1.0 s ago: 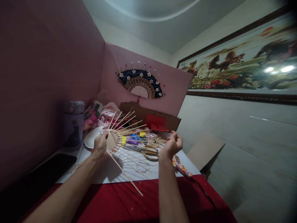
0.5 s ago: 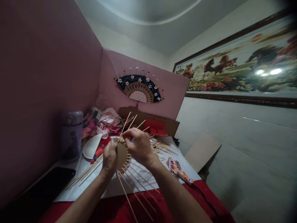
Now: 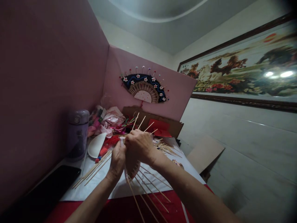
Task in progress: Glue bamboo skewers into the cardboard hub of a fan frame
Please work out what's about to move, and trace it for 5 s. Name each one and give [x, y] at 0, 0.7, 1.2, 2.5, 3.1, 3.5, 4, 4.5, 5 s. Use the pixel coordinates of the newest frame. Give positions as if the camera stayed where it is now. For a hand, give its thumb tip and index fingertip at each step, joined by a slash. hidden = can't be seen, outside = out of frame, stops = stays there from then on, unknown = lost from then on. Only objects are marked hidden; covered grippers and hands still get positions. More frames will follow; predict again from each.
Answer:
left hand: [127, 143]/[129, 143] [131, 145]/[134, 145] [132, 146]/[135, 145] [134, 146]/[135, 147] [135, 147]/[137, 147] [135, 146]/[137, 146] [137, 148]/[138, 148] [137, 147]/[138, 147] [137, 149]/[139, 150]
right hand: [129, 142]/[129, 142] [132, 141]/[131, 143] [132, 143]/[131, 144] [134, 144]/[132, 146] [130, 140]/[128, 141] [139, 138]/[136, 138] [137, 148]/[134, 151] [142, 145]/[137, 144] [137, 146]/[136, 147]

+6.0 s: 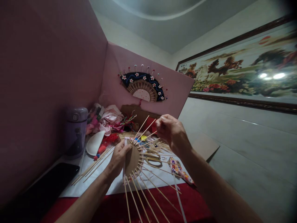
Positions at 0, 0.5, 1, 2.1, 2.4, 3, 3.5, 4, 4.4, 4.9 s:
fan frame of cardboard hub and bamboo skewers: [134, 160] [131, 158] [130, 157] [129, 155] [129, 155] [131, 160] [133, 170] [133, 171] stops
floral-patterned hot glue gun: [179, 170] [179, 170] [179, 170] [183, 167] [185, 166] [206, 150] hidden [163, 155] [159, 156] [159, 157]
left hand: [133, 145]/[135, 143] [130, 143]/[131, 143] [130, 143]/[130, 142] [130, 143]/[130, 144] [130, 142]/[130, 144] [135, 147]/[134, 147] [142, 156]/[141, 156] [143, 158]/[145, 160] stops
right hand: [162, 118]/[162, 123] [172, 140]/[175, 143] [166, 151]/[167, 152] [180, 174]/[178, 167] [182, 172]/[180, 167] [191, 154]/[189, 155] [162, 152]/[167, 166] [151, 158]/[161, 164] stops

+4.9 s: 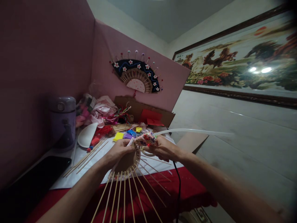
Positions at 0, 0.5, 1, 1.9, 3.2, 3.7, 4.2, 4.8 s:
floral-patterned hot glue gun: [148, 139] [148, 139] [149, 139] [150, 140] [152, 139] [152, 138] [153, 140] [154, 135]
right hand: [144, 148]/[155, 151] [145, 148]/[157, 152] [145, 147]/[157, 151] [146, 148]/[157, 151] [149, 147]/[161, 152] [149, 147]/[161, 152] [150, 148]/[160, 152] [149, 144]/[160, 149]

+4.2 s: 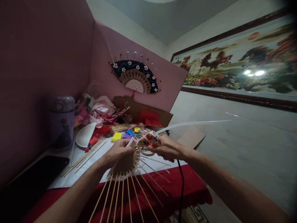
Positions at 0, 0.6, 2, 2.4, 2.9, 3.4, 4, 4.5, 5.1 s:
right hand: [148, 147]/[158, 151] [147, 143]/[157, 149] [145, 145]/[156, 151] [144, 144]/[155, 149] [143, 143]/[154, 149] [143, 142]/[154, 148] [143, 143]/[153, 148] [142, 143]/[154, 150] [142, 145]/[153, 150]

